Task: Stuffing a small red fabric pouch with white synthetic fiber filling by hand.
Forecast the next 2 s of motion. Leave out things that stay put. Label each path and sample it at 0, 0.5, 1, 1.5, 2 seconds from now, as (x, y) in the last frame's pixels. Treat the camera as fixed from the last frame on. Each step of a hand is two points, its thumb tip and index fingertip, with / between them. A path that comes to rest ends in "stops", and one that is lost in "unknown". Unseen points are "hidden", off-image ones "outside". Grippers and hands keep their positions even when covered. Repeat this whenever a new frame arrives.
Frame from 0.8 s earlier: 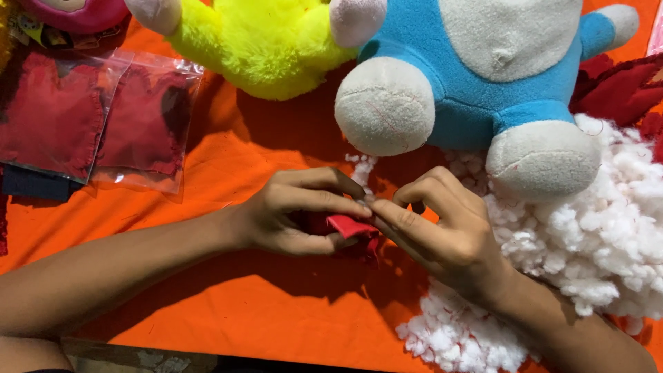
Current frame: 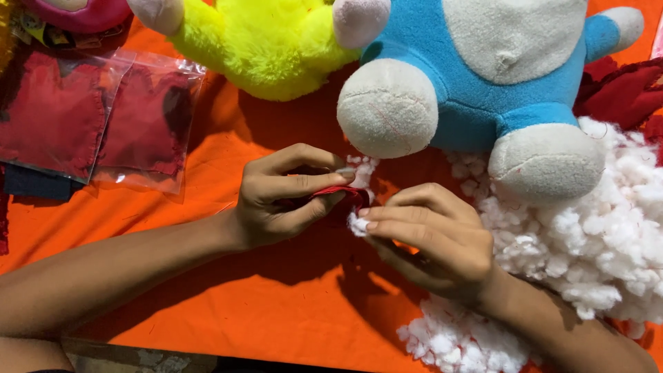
small red fabric pouch: (338, 194) (340, 212) (338, 212) (339, 221) (344, 224)
small tuft of white fiber filling: (358, 224) (349, 245) (367, 226) (373, 218) hidden
left hand: (336, 192)/(345, 177) (333, 209)/(349, 193) (330, 210)/(348, 193) (332, 221)/(355, 202) (339, 225)/(360, 209)
right hand: (367, 238)/(366, 221) (367, 255)/(361, 240) (378, 244)/(380, 225) (380, 230)/(384, 213) (347, 254)/(362, 231)

